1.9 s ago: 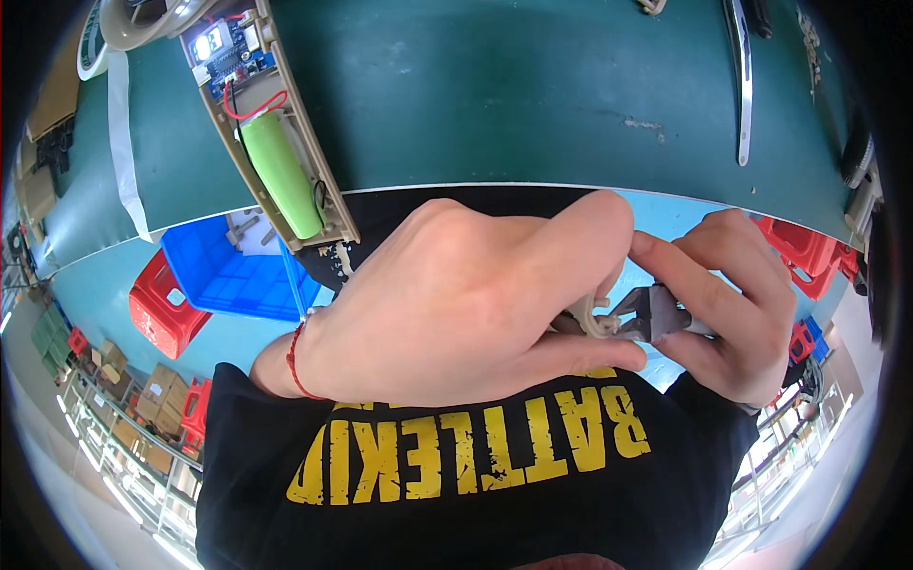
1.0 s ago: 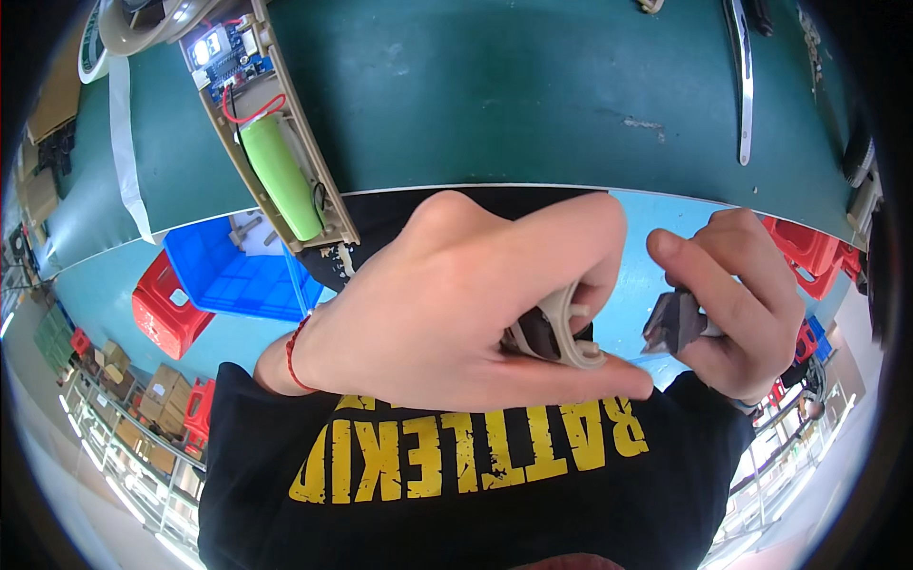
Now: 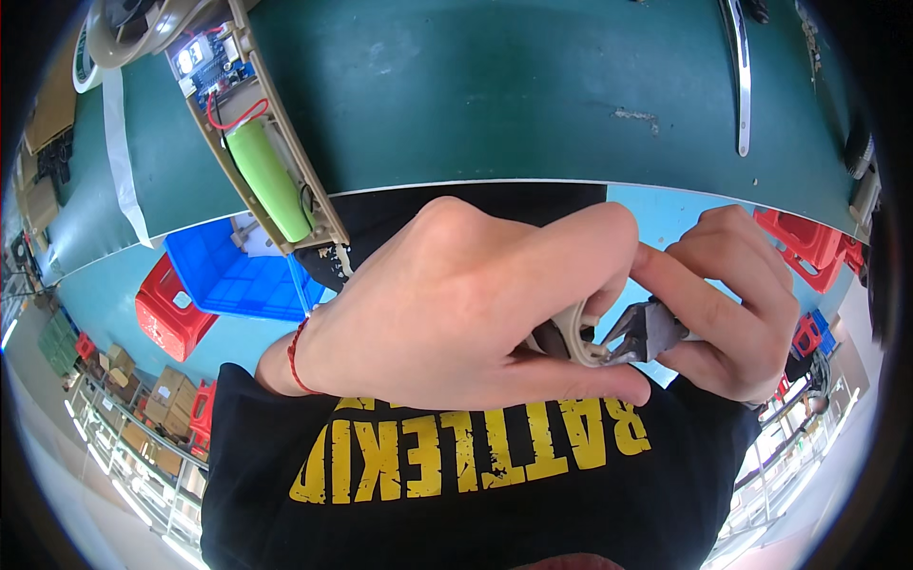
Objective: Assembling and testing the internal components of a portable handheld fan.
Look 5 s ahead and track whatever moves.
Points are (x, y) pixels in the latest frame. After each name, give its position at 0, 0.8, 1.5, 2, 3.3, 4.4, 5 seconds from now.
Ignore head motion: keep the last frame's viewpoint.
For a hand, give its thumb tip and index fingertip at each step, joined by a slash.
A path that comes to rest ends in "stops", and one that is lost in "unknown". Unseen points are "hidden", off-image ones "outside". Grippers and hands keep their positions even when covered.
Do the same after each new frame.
beige fan handle cover: (568, 336) (562, 325) (564, 317) (569, 330) (581, 326) (578, 342) (580, 326)
gray-handled flush cutters: (649, 331) (656, 328) (641, 325) (637, 335) (650, 327) (653, 346) (776, 272)
left hand: (609, 411)/(559, 326) (606, 407)/(548, 318) (601, 403)/(563, 308) (595, 405)/(555, 319) (614, 407)/(572, 313) (600, 440)/(567, 337) (607, 415)/(571, 323)
right hand: (640, 353)/(641, 262) (648, 340)/(641, 258) (641, 330)/(643, 252) (638, 335)/(644, 270) (647, 319)/(657, 255) (644, 333)/(660, 266) (741, 238)/(759, 195)

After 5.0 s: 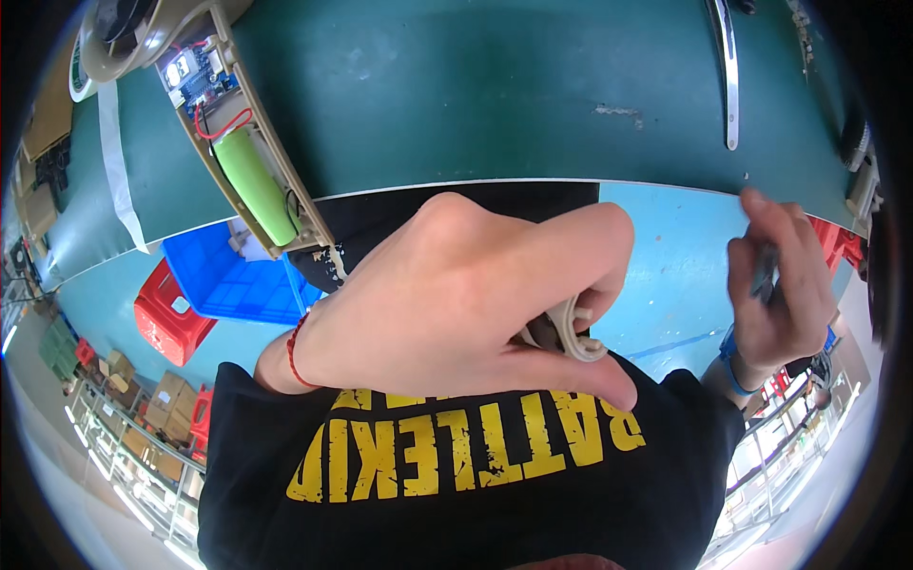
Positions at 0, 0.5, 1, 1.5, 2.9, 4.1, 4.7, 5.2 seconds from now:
beige fan body with round head: (197, 83) (197, 83) (197, 83) (246, 43) (274, 134) (205, 90) outside outside
beige fan handle cover: (565, 329) (527, 370) (637, 310) (402, 142) (441, 217) (308, 191) (336, 47) (361, 57)
gray-handled flush cutters: (765, 274) (779, 101) (794, 109) stops
small beige switch piece: hidden (633, 3) (633, 3) (633, 3) (633, 3) (633, 3) (606, 18) (410, 8)
left hand: (594, 416)/(555, 326) (602, 430)/(531, 392) (520, 516)/(586, 261) (197, 109)/outside unknown
right hand: (730, 238)/(747, 196) (772, 116)/(788, 76) (492, 325)/(760, 112) (421, 229)/(433, 64) (412, 329)/(419, 171) (415, 292)/(355, 194) (659, 56)/(643, 23) (509, 62)/outside

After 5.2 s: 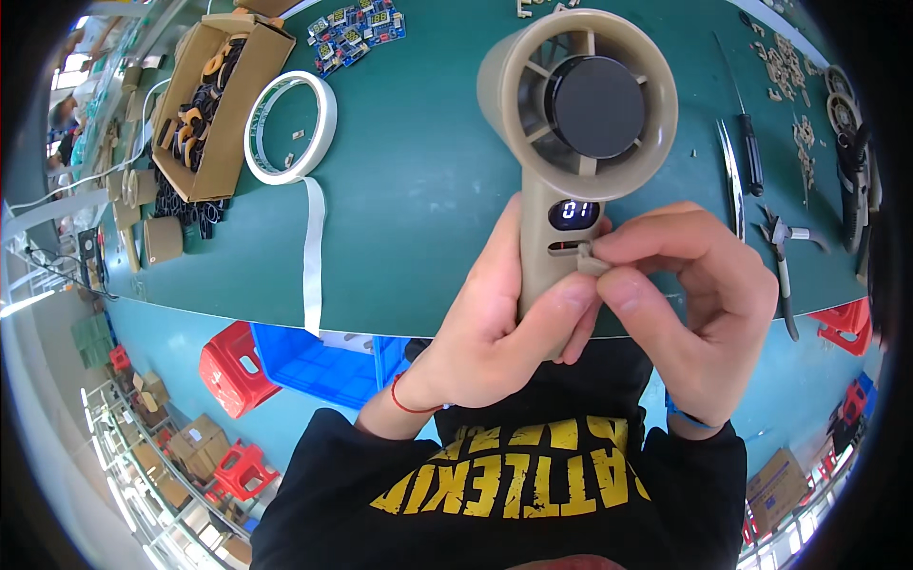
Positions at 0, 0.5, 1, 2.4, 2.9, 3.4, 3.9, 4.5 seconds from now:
beige fan body with round head: (578, 164) (588, 160) (595, 169) (602, 180) (600, 181) (598, 181) (599, 198) (592, 197)
small beige switch piece: (591, 261) (622, 252) (611, 270) (608, 284) (576, 275) (575, 270) hidden hidden
left hand: (580, 284)/(586, 203) (587, 279)/(591, 201) (590, 292)/(596, 204) (585, 298)/(587, 219) (578, 308)/(584, 229) (575, 296)/(582, 219) (558, 285)/(581, 219) (564, 294)/(589, 218)
right hand: (623, 286)/(617, 251) (643, 271)/(630, 223) (631, 287)/(640, 244) (613, 288)/(636, 264) (583, 290)/(608, 263) (599, 285)/(606, 258) (585, 299)/(609, 201) (587, 301)/(584, 209)

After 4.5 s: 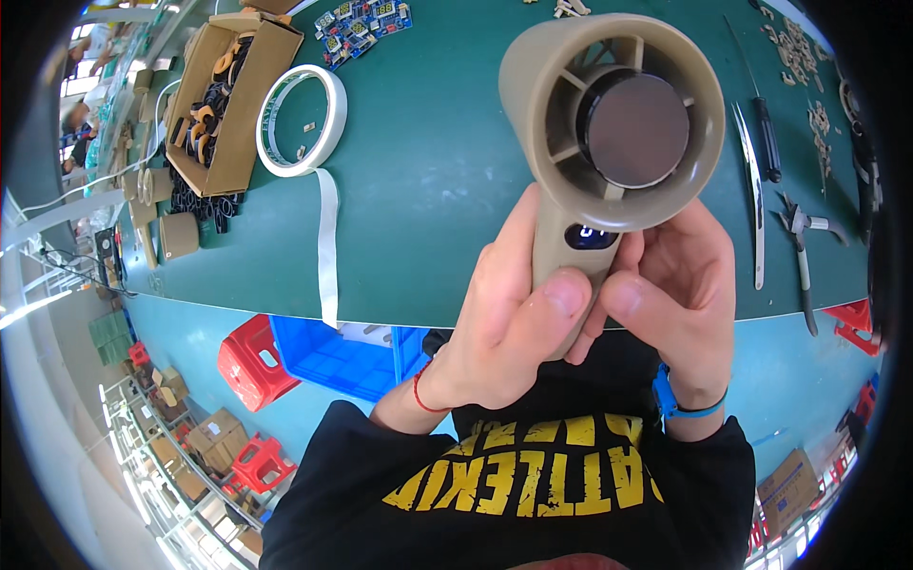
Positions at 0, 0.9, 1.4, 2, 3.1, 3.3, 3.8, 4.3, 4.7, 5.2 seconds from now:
beige fan body with round head: (606, 182) (606, 181) (615, 179) (611, 179) (590, 171) (599, 168) (598, 162) (600, 160) (595, 156) (605, 167)
left hand: (579, 281)/(605, 205) (579, 269)/(608, 219) (582, 265)/(611, 216) (584, 262)/(612, 217) (570, 253)/(605, 208) (573, 253)/(608, 207) (568, 236)/(608, 203) (569, 240)/(608, 208) (569, 238)/(603, 206) (575, 247)/(610, 205)
right hand: (603, 290)/(599, 195) (598, 285)/(587, 195) (601, 276)/(588, 188) (604, 278)/(591, 189) (595, 266)/(584, 182) (601, 263)/(587, 182) (600, 255)/(589, 177) (602, 255)/(590, 176) (595, 248)/(588, 183) (605, 256)/(595, 181)

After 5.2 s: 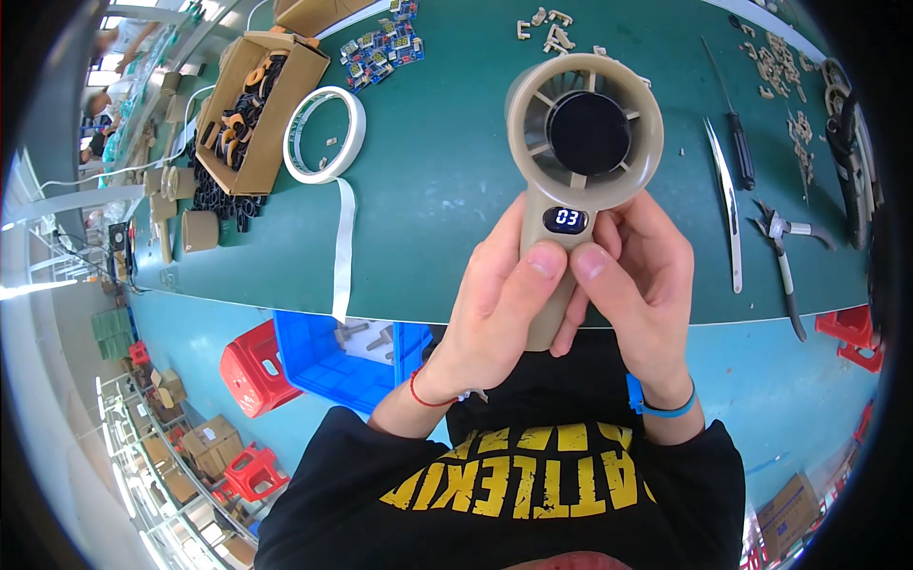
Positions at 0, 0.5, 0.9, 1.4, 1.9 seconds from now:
beige fan body with round head: (578, 178) (566, 174) (530, 247) (507, 294) (536, 269)
beige fan handle cover: (556, 265) (559, 263) (607, 280) (579, 313) (617, 275)
left hand: (549, 242)/(587, 214) (548, 272)/(585, 208) (551, 345)/(431, 151) (556, 358)/(492, 211) (565, 324)/(508, 192)
right hand: (578, 253)/(571, 191) (563, 269)/(573, 193) (562, 320)/(587, 213) (554, 378)/(560, 300) (607, 323)/(618, 234)

